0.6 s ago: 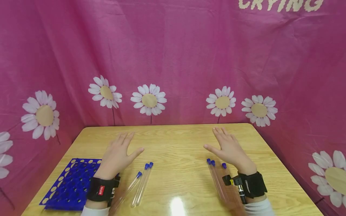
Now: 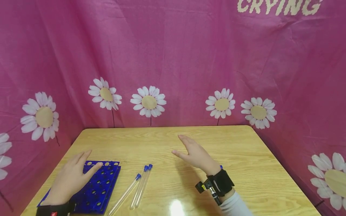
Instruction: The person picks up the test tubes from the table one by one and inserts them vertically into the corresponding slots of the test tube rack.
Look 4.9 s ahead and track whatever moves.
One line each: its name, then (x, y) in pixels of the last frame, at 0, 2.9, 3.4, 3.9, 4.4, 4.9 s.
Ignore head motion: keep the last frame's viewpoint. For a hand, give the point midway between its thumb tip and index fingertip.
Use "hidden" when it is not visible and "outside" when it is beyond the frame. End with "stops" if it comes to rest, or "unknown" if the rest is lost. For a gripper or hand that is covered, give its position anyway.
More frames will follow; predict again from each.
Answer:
blue test tube rack: (89, 188) (82, 187) (90, 180) (111, 174) (136, 172) (162, 173)
left hand: (102, 155) (58, 184) (67, 177) (88, 170) (113, 169) (137, 172)
right hand: (178, 141) (112, 186) (121, 181) (143, 175) (168, 171) (193, 173)

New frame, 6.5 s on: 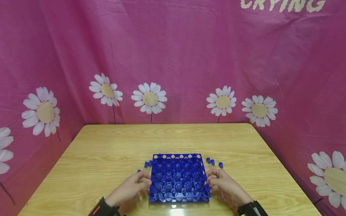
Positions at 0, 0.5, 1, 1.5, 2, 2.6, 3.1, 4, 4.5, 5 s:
clear test tube with blue cap: (139, 171) (139, 171) (139, 171) (127, 188) (128, 176) (140, 160) (150, 160) (154, 166) stops
left hand: (154, 177) (141, 170) (137, 174) (138, 176) (139, 161) (142, 145) (152, 146) (156, 155) stops

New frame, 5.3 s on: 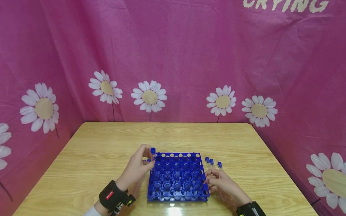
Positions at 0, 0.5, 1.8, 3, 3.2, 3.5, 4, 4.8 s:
clear test tube with blue cap: (136, 185) (136, 185) (136, 181) (140, 162) (144, 161) (153, 161) (162, 164) (164, 167)
left hand: (157, 155) (151, 154) (144, 166) (140, 148) (143, 148) (152, 150) (163, 154) (165, 156)

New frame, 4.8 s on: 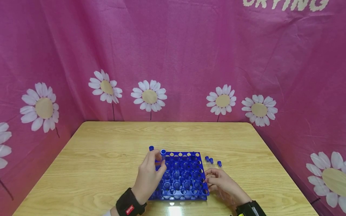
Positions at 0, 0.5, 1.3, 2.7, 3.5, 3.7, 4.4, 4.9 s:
clear test tube with blue cap: (140, 180) (140, 180) (140, 180) (140, 180) (140, 179) (139, 179) (141, 177) (141, 169)
left hand: (165, 155) (166, 154) (165, 152) (147, 146) (146, 163) (146, 163) (148, 158) (146, 150)

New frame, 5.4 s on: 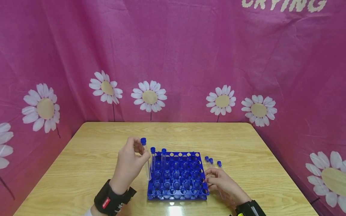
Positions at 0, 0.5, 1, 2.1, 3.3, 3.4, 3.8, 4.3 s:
clear test tube with blue cap: (147, 160) (164, 160) (174, 164) stops
left hand: (148, 146) (165, 149) (176, 152) stops

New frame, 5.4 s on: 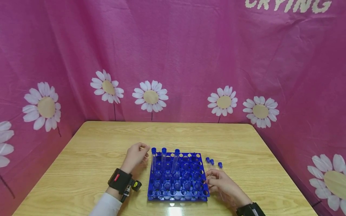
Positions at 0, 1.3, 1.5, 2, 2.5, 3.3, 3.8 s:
clear test tube with blue cap: (221, 166) (221, 166) (221, 166) (221, 166) (226, 183) (225, 171) (216, 160)
left hand: (152, 145) (156, 154) stops
right hand: (206, 176) (211, 170) (218, 163) (223, 164) (221, 166) (223, 152) (217, 143)

